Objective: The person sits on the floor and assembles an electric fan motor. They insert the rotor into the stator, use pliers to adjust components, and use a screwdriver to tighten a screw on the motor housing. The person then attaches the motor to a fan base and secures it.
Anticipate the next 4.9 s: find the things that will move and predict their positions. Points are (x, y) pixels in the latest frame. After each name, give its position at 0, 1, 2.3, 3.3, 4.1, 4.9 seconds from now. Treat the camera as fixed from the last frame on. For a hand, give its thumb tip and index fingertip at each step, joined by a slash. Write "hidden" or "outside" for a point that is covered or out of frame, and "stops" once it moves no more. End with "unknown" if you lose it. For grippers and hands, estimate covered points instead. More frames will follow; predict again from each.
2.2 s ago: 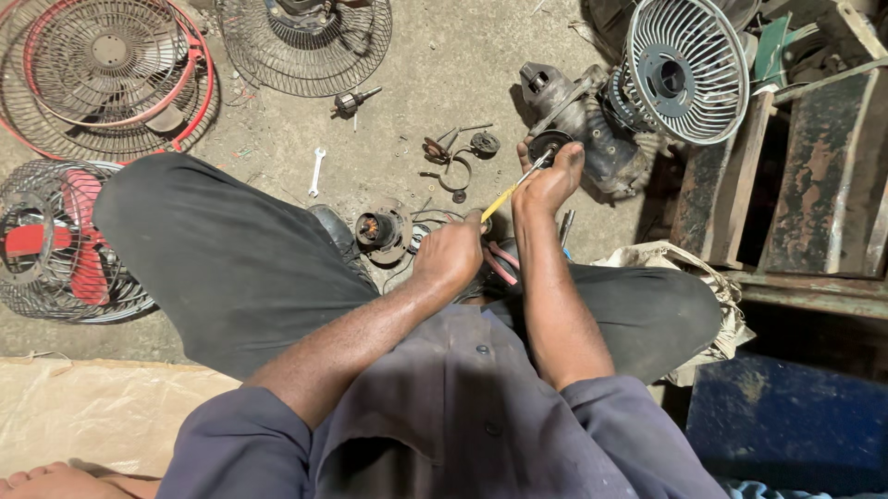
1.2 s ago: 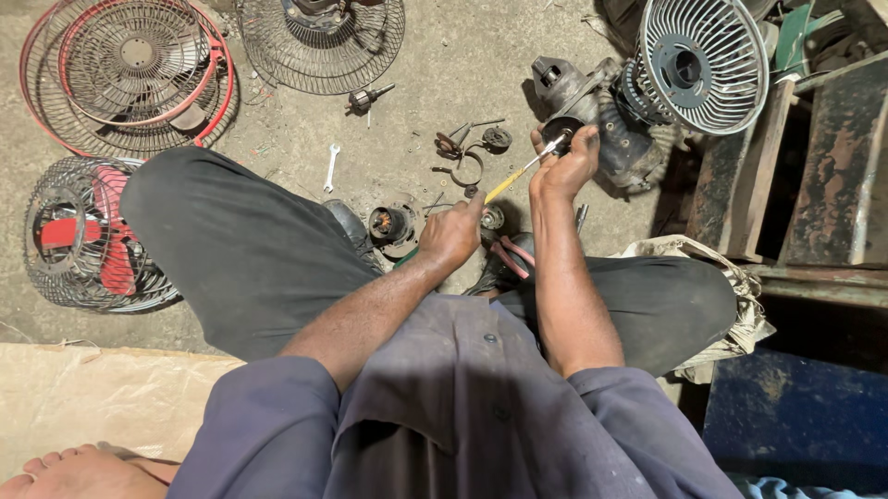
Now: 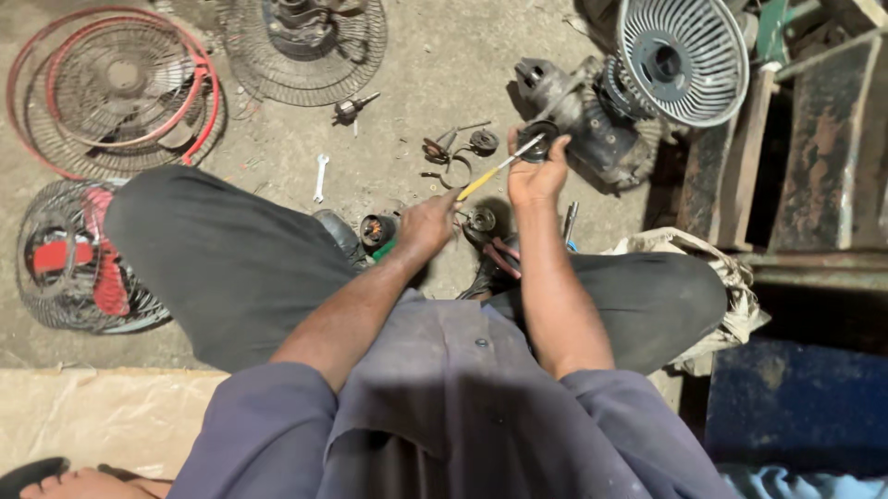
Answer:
green-handled screwdriver with yellow shaft: (463, 194) (362, 145) (351, 155) stops
dark round motor end cap: (537, 140) (430, 203) (419, 146) (385, 168) stops
silver perforated motor end cap: (481, 219) (481, 219) (481, 219) (481, 219) (474, 223) (483, 201)
small metal bearing retainer: hidden hidden (528, 175) (453, 215) (438, 199) (437, 210)
left hand: (456, 205)/(461, 187) (374, 147)/(371, 129) (434, 148)/(431, 137) (452, 220)/(444, 213) (439, 200)/(435, 192) (438, 210)/(433, 204)
right hand: (572, 136)/(546, 123) (444, 178)/(440, 178) (537, 173)/(528, 170) (457, 218)/(450, 209) (486, 228)/(492, 227) (496, 201)/(497, 195)

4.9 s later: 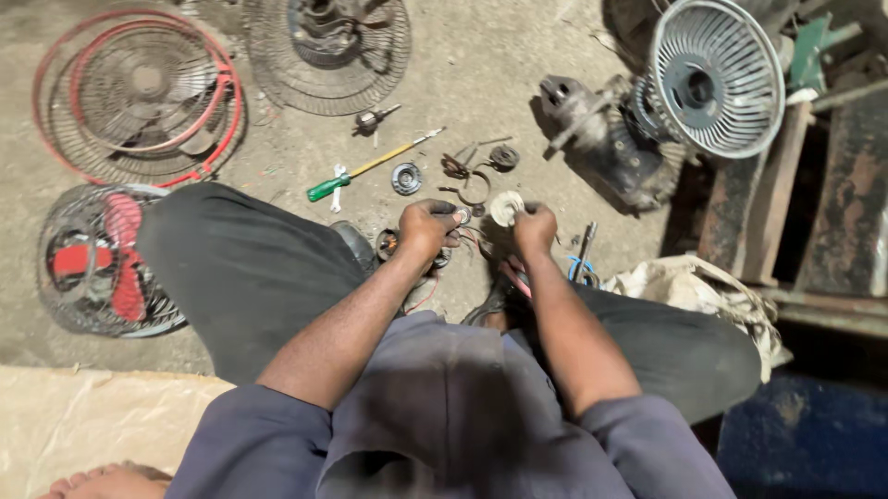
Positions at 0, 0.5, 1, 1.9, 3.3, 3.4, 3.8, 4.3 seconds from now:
silver perforated motor end cap: (506, 208) (488, 215) (482, 217) (480, 222) (473, 239) (472, 239) (479, 250) (476, 253)
small metal bearing retainer: (461, 216) (480, 215) (482, 220) hidden hidden hidden hidden hidden
left hand: (462, 217)/(457, 210) (483, 212)/(472, 204) (480, 221)/(469, 196) (484, 218)/(475, 211) (467, 233)/(463, 216) (466, 238)/(460, 221) (475, 235)/(473, 228) (488, 251)/(490, 233)
right hand: (519, 209)/(521, 202) (499, 223)/(499, 206) (488, 228)/(492, 200) (490, 225)/(492, 210) (477, 240)/(479, 220) (480, 238)/(481, 226) (480, 244)/(480, 229) (474, 253)/(470, 241)

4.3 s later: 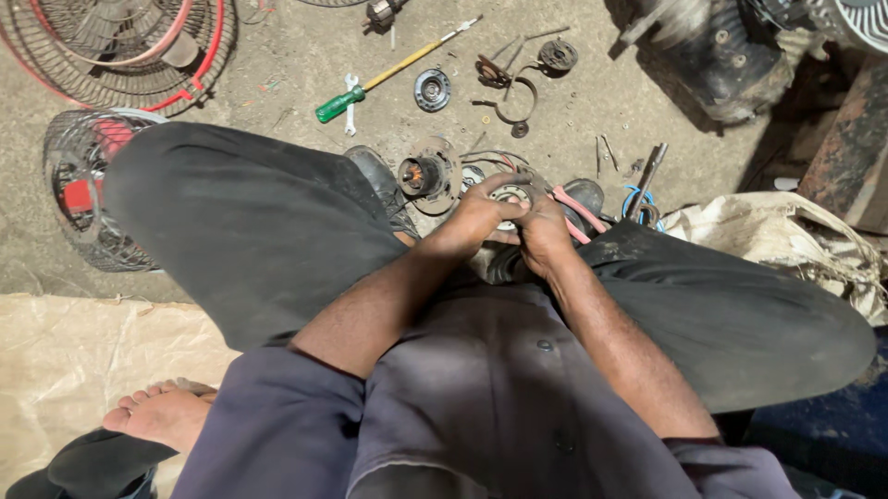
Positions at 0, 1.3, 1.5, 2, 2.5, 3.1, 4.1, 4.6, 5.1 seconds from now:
silver perforated motor end cap: (511, 205) (491, 177) (489, 177) (499, 147) (381, 82) hidden (501, 218) (435, 259) (419, 260)
flanged fan motor with rotor: (423, 175) (423, 175) (423, 175) (423, 175) (423, 175) (441, 173) (539, 202) (548, 204) (550, 204)
left hand: (525, 205)/(529, 181) (499, 172)/(499, 162) (488, 147)/(500, 147) (486, 134)/(503, 137) (416, 87)/(397, 87) (445, 168)/(411, 159) (538, 249)/(495, 171) (442, 246)/(431, 187) (454, 272)/(427, 223)
right hand: (508, 205)/(505, 189) (532, 175)/(516, 168) (485, 202)/(515, 153) (487, 231)/(512, 165) (538, 182)/(560, 150) (546, 171)/(574, 140) (621, 279)/(542, 188) (578, 226)/(543, 200) (580, 225)/(550, 197)

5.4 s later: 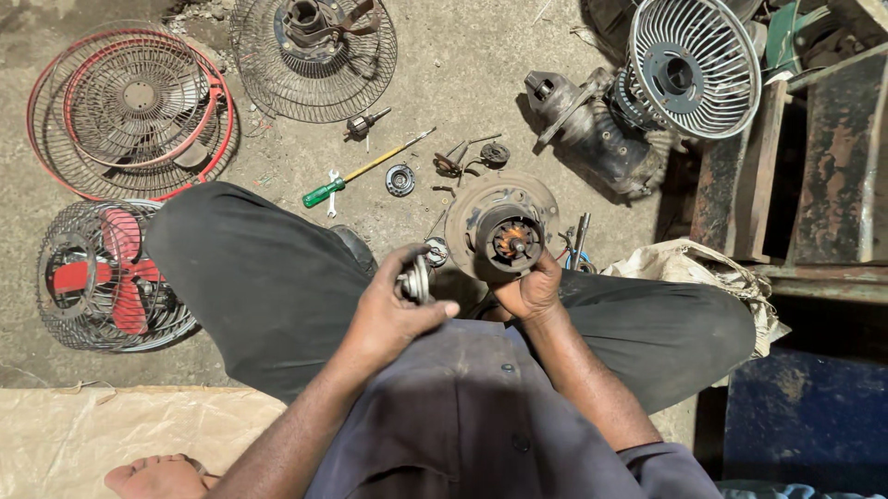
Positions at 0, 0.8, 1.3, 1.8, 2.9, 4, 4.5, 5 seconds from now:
silver perforated motor end cap: (416, 280) (456, 274) (456, 276) (454, 271) (439, 257) (470, 282) (474, 287) (475, 294)
flanged fan motor with rotor: (506, 236) (497, 237) (495, 239) (491, 234) (482, 239) (472, 246) stops
left hand: (455, 306)/(429, 247) (475, 304)/(442, 235) (472, 303)/(443, 237) (466, 303)/(429, 231) (458, 287)/(415, 226) (471, 313)/(459, 245) (469, 321)/(470, 252) (470, 325)/(480, 260)
right hand: (530, 244)/(509, 224) (521, 242)/(495, 225) (519, 243)/(490, 226) (517, 237)/(488, 223) (509, 239)/(481, 226) (499, 257)/(469, 242) (501, 260)/(471, 246) (507, 261)/(478, 246)

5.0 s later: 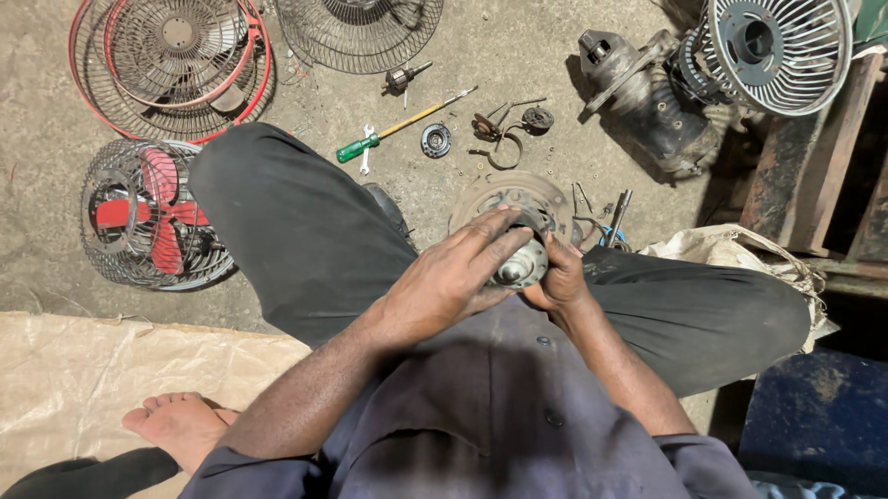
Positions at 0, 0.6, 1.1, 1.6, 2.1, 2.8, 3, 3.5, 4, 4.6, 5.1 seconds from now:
silver perforated motor end cap: (518, 263) (478, 257) (470, 263) (467, 264) (468, 267) (469, 266) (467, 264) (466, 266) (466, 266) (464, 266) (480, 257)
flanged fan motor with rotor: (516, 218) (524, 240) (530, 245) (527, 247) (518, 252) (518, 249) (515, 247) (513, 249) (507, 248) (504, 248) (515, 240)
left hand: (507, 295)/(527, 228) (510, 295)/(460, 203) (495, 301)/(464, 214) (494, 305)/(466, 216) (492, 309)/(467, 212) (493, 313)/(472, 217) (492, 309)/(467, 214) (489, 308)/(464, 216) (495, 303)/(464, 217) (497, 303)/(461, 214) (513, 300)/(474, 207)
right hand: (548, 232)/(518, 214) (536, 271)/(578, 217) (539, 282)/(585, 222) (534, 282)/(579, 220) (531, 286)/(569, 224) (526, 280)/(567, 222) (523, 279)/(562, 220) (522, 278)/(560, 222) (519, 273)/(558, 222) (516, 273)/(549, 224) (533, 265)/(544, 234)

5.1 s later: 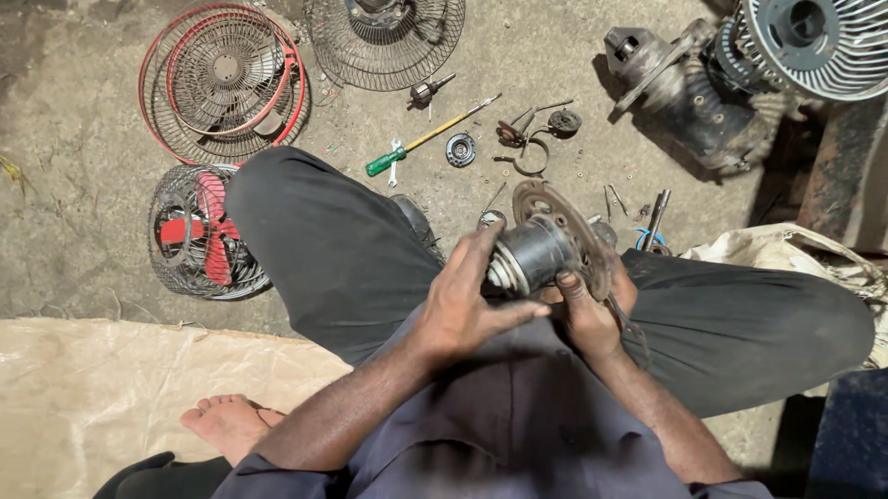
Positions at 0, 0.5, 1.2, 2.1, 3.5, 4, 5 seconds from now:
silver perforated motor end cap: (504, 269) (496, 277) (508, 250) (528, 240) (561, 255) (553, 305) (555, 288)
flanged fan motor with rotor: (542, 249) (533, 256) (543, 239) (564, 233) (587, 237) (562, 268) (555, 249)
left hand: (539, 312)/(496, 219) (533, 307)/(497, 225) (537, 289)/(494, 205) (553, 279)/(528, 199) (579, 302)/(560, 203) (551, 344)/(520, 198) (556, 333)/(554, 254)
right hand: (563, 274)/(577, 241) (552, 282)/(569, 236) (555, 257)/(569, 226) (572, 257)/(600, 222) (608, 256)/(600, 225) (607, 277)/(578, 231) (592, 298)/(563, 247)

